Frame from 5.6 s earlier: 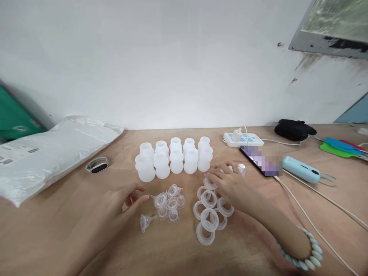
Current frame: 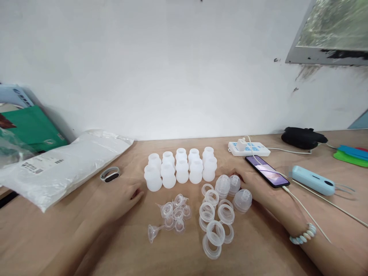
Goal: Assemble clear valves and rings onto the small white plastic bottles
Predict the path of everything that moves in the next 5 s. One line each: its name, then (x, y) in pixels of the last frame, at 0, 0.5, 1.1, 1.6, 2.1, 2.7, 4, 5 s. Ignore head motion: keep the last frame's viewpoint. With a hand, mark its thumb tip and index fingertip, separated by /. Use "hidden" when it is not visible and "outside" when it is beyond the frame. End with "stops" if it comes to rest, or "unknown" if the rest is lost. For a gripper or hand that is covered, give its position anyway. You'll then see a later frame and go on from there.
white plastic bottle: (153, 177) (153, 177) (153, 177) (153, 177) (153, 177) (153, 177) (153, 178) (185, 227)
clear screw ring: (216, 232) (216, 232) (206, 218) (199, 234) (197, 239) (195, 238) (205, 225) (207, 216)
clear silicone valve: (154, 232) (164, 231) (183, 227) (195, 233) (201, 236) (199, 236) (213, 224) (214, 214)

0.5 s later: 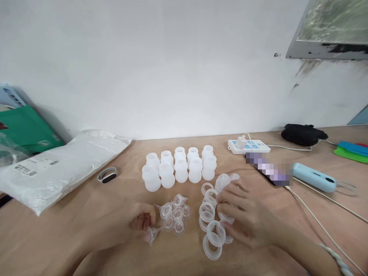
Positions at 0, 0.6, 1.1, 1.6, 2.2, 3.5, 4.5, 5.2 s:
white plastic bottle: (151, 177) (151, 177) (151, 177) (151, 177) (151, 177) (151, 179) (184, 230) (188, 232)
clear screw ring: (216, 232) (205, 219) (197, 236) (196, 241) (194, 241) (204, 224) (207, 217) (208, 220)
clear silicone valve: (160, 232) (182, 230) (194, 235) (200, 238) (199, 239) (213, 226) (214, 216) (216, 217)
right hand: (225, 219)/(221, 217) (214, 230)/(217, 233) (199, 261)/(211, 233) (205, 235)/(203, 236) (210, 235)/(209, 240) (204, 241)/(201, 217) (207, 227)/(200, 210) (211, 225)/(201, 195)

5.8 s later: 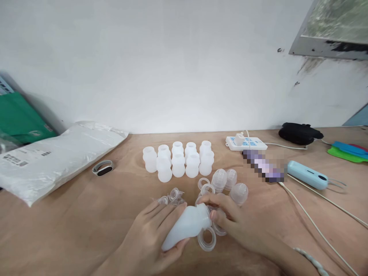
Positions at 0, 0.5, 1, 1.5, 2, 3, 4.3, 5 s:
white plastic bottle: (185, 225) (188, 230) (188, 227) (171, 212) (177, 220) (148, 171) stops
clear screw ring: (204, 215) (210, 226) (209, 221) (192, 200) (197, 212) (147, 160) stops
clear screw ring: (202, 205) (202, 205) (202, 205) (202, 205) (202, 206) (201, 208) (206, 199) (190, 223)
clear silicone valve: (212, 214) (214, 216) (217, 219) (202, 195) (209, 207) hidden hidden hidden
clear silicone valve: (162, 204) (162, 204) (162, 204) (162, 204) (162, 204) (162, 204) (165, 195) (194, 224)
clear dome cap: (219, 180) (219, 180) (219, 181) (221, 188) (209, 208) (145, 156) stops
left hand: (182, 230)/(189, 210) (183, 238)/(188, 215) (179, 235)/(184, 212) (173, 215)/(176, 194) (177, 225)/(182, 202) (153, 174)/(144, 169) (163, 199)/(162, 205) (197, 235)/(200, 237)
right hand: (203, 216)/(200, 213) (201, 217)/(217, 229) (220, 177)/(218, 168) (225, 194)/(222, 178) (208, 218)/(202, 196) (209, 201)/(205, 206) (208, 208)/(210, 196) (199, 232)/(195, 221)

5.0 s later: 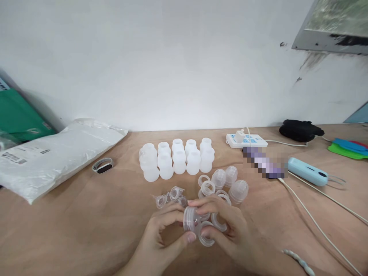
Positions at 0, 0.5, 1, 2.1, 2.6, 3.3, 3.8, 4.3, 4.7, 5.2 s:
white plastic bottle: (149, 149) (149, 149) (149, 149) (149, 149) (159, 174) (179, 228) (172, 242) (171, 245) (182, 232) (180, 231)
clear screw ring: (190, 219) (192, 228) (188, 230) (197, 226) (200, 215) (208, 208) (205, 220) (202, 222) (204, 219) (204, 218)
clear silicone valve: (195, 220) (197, 226) (198, 226) (206, 226) (208, 214) (217, 205) (213, 219) (210, 221) (213, 214) (212, 213)
left hand: (197, 231)/(201, 233) (201, 245)/(194, 217) (186, 245)/(184, 220) (172, 214)/(173, 191) (144, 156)/(145, 152) (188, 213)/(194, 202) (186, 217)/(192, 214) (182, 214)/(189, 219) (193, 233)/(196, 214) (189, 227)/(193, 210)
right hand: (199, 228)/(196, 218) (205, 221)/(203, 229) (208, 220)/(209, 233) (197, 243)/(189, 216) (201, 232)/(195, 206) (210, 221)/(205, 198) (208, 238)/(197, 209) (209, 232)/(194, 216) (205, 227)/(195, 209) (206, 230)/(198, 209)

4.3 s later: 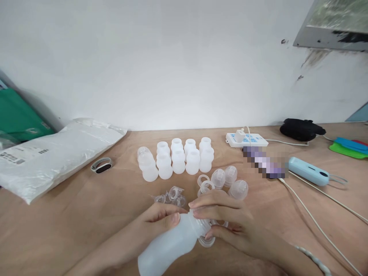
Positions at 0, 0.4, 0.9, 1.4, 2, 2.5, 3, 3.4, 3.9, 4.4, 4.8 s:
white plastic bottle: (169, 246) (180, 233) (179, 232) (183, 227) (183, 219) (184, 221) (182, 225) (183, 223) (189, 234) (176, 214) (174, 210)
clear screw ring: (201, 223) (203, 221) (202, 219) (202, 220) (199, 213) (201, 216) (201, 223) (201, 219) (208, 232) (193, 210) (191, 203)
clear silicone valve: (208, 223) (212, 215) (211, 214) (211, 216) (209, 210) (211, 213) (212, 221) (213, 216) (209, 211) (205, 207) (203, 199)
clear dome cap: (218, 179) (218, 179) (218, 179) (218, 179) (218, 179) (218, 179) (218, 179) (218, 179) (218, 179) (217, 179) (214, 196)
left hand: (181, 215)/(188, 220) (191, 235)/(194, 215) (188, 228)/(191, 211) (195, 240)/(190, 217) (195, 235)/(190, 214) (195, 235)/(189, 215) (196, 244)/(192, 206) (184, 228)/(189, 206) (183, 230)/(193, 212) (181, 216)/(184, 197) (180, 214)/(183, 192)
right hand: (207, 234)/(192, 217) (203, 229)/(194, 210) (205, 231)/(197, 209) (199, 221)/(196, 211) (202, 223)/(195, 193) (202, 221)/(199, 208) (201, 238)/(197, 214) (202, 222)/(201, 212) (205, 209)/(212, 221) (225, 176)/(216, 169) (221, 204)/(219, 187)

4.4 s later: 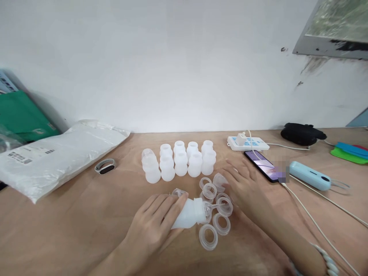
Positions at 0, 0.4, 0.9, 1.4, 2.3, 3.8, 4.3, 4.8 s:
white plastic bottle: (182, 214) (180, 210) (181, 222) (143, 184) (149, 169) stops
clear screw ring: (200, 210) (197, 204) (200, 216) (144, 167) (147, 161) stops
clear screw ring: (224, 206) (224, 206) (224, 206) (224, 206) (225, 205) (196, 221) (193, 221) (195, 219)
clear silicone valve: (209, 209) (207, 201) (213, 214) hidden hidden hidden hidden hidden
clear silicone valve: hidden hidden hidden (163, 203) (163, 203) (189, 217) (200, 221) (201, 220)
clear dome cap: (220, 182) (218, 198) (215, 214) (146, 158) stops
left hand: (185, 217)/(189, 198) (185, 215)/(187, 194) (190, 229)/(192, 204) (155, 185)/(149, 167) (159, 174)/(143, 166) (188, 215)/(191, 224) (186, 212)/(185, 225) (206, 236)/(201, 207)
right hand: (228, 179)/(218, 172) (225, 206)/(223, 190) (216, 229)/(213, 207) (224, 203)/(219, 184) (225, 197)/(218, 185) (199, 236)/(199, 214) (201, 224)/(194, 219) (205, 217)/(202, 223)

